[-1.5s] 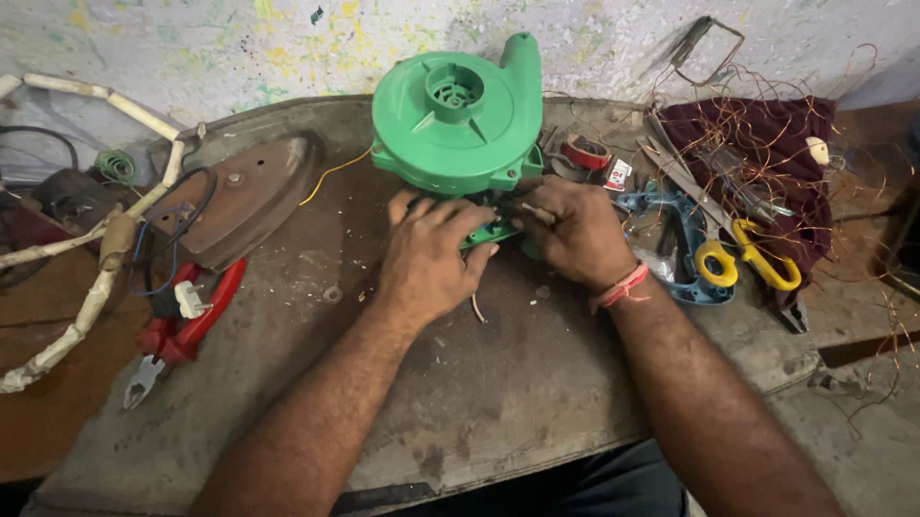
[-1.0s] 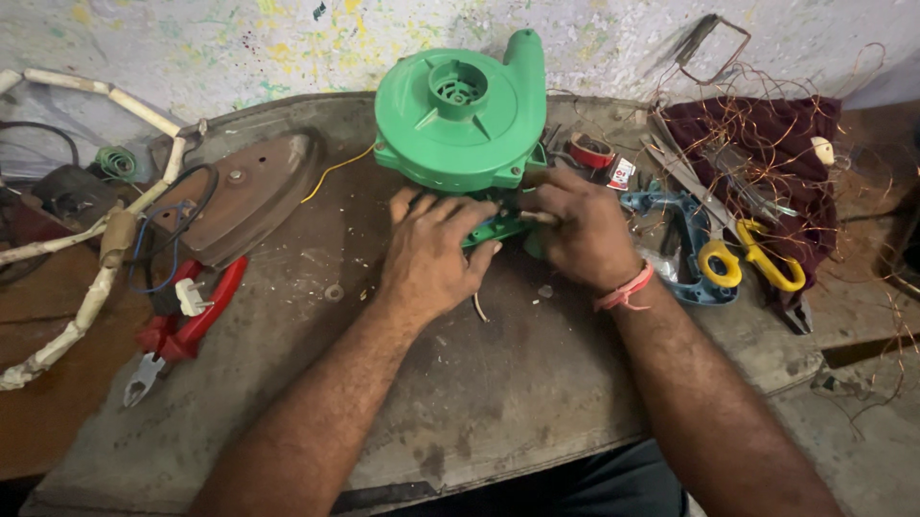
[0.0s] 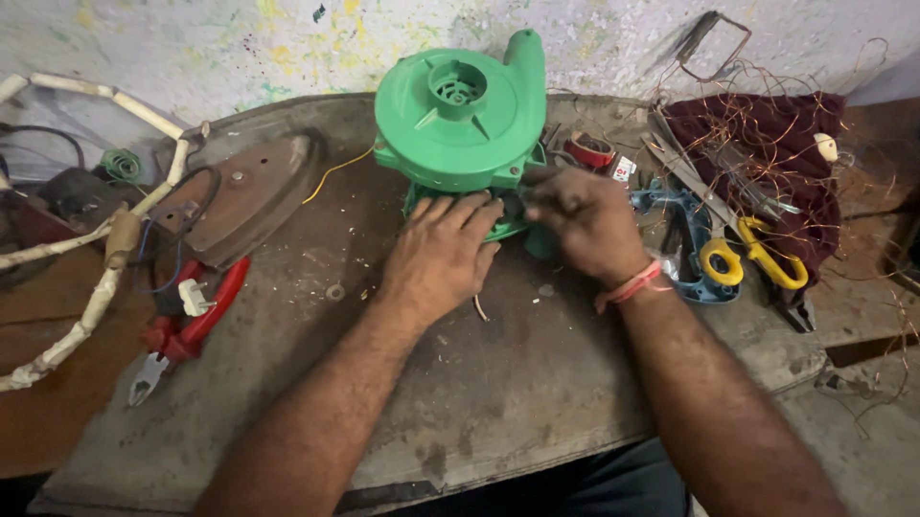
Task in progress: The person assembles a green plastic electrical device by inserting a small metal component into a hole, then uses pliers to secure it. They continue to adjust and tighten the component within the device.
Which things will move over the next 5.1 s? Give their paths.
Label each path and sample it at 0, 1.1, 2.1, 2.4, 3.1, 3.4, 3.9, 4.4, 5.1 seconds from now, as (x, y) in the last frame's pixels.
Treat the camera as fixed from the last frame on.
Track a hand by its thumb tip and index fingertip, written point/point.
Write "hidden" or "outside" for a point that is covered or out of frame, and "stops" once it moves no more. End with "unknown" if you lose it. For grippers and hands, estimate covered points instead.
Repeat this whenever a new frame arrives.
small thin screwdriver: (546, 204) (568, 185) (563, 175) (564, 176) (561, 178) (562, 178) (554, 179) (568, 172) (562, 173)
left hand: (494, 247)/(496, 202) (505, 228)/(514, 203) (501, 220)/(508, 207) (508, 245)/(506, 202) (498, 244)/(505, 211) (498, 241)/(499, 195) (502, 243)/(500, 201) (533, 240)/(493, 193) (524, 228)/(494, 184)
right hand: (529, 211)/(532, 196) (542, 206)/(539, 181) (524, 205)/(540, 193) (526, 206)/(537, 200) (520, 206)/(528, 206) (521, 200)/(527, 203) (519, 201)/(523, 206) (543, 191)/(547, 181) (538, 197)/(541, 188)

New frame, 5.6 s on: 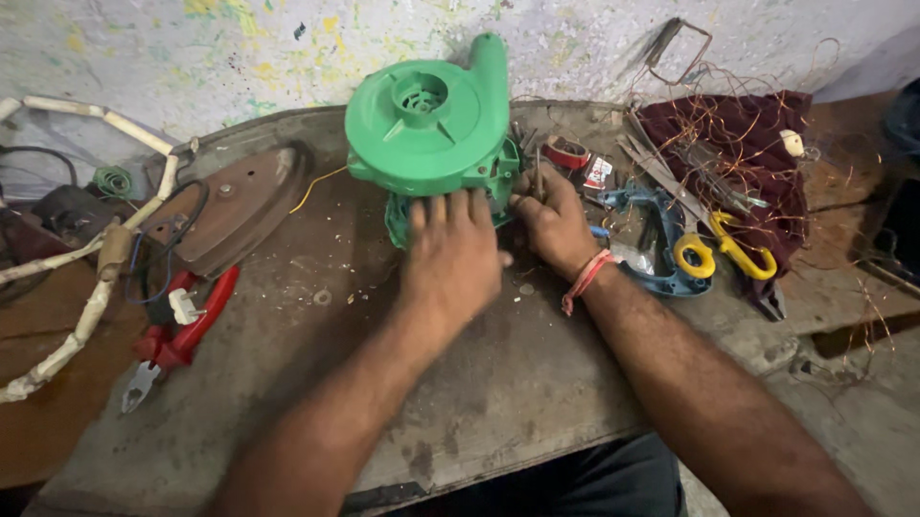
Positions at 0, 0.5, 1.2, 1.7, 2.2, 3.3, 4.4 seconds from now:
small thin screwdriver: (539, 178) (528, 182) (460, 269) (449, 276) (463, 264) (459, 259) (455, 280)
left hand: (510, 247)/(480, 188) (409, 201)/(396, 192) (417, 215)/(410, 200) (418, 213)/(412, 205) (394, 206)/(404, 209) (393, 251)/(413, 203) (410, 251)/(413, 202)
right hand: (515, 198)/(519, 192) (517, 191)/(532, 186) (456, 264)/(441, 225) (455, 272)/(432, 230) (470, 261)/(446, 225) (461, 266)/(443, 227) (449, 277)/(444, 249)

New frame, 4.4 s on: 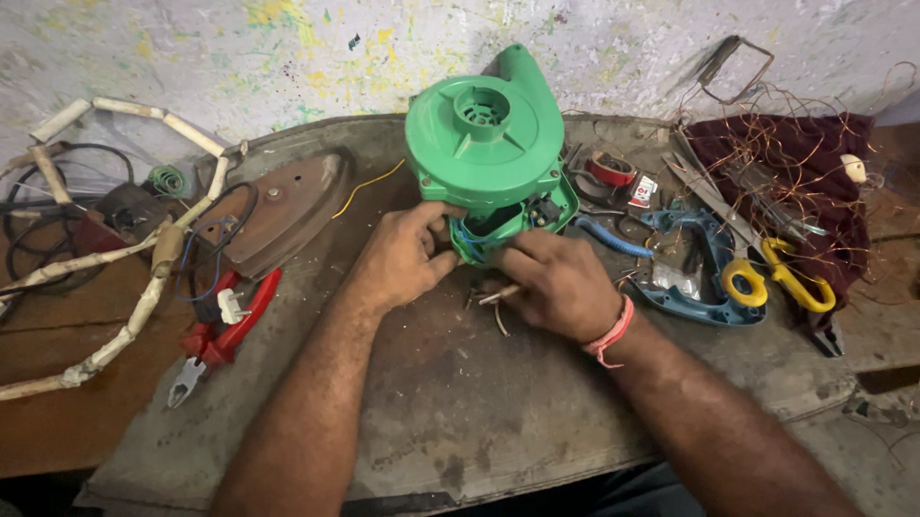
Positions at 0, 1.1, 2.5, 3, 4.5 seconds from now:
small thin screwdriver: (502, 293) (491, 270) (515, 270) (503, 273) (496, 281)
left hand: (454, 261)/(460, 213) (460, 269)/(464, 227) (469, 271)/(466, 235) (467, 270)/(451, 221) (458, 268)/(464, 230)
right hand: (495, 289)/(492, 262) (512, 256)/(496, 244) (519, 271)/(504, 257) (503, 262)/(490, 238) (505, 278)/(479, 251)

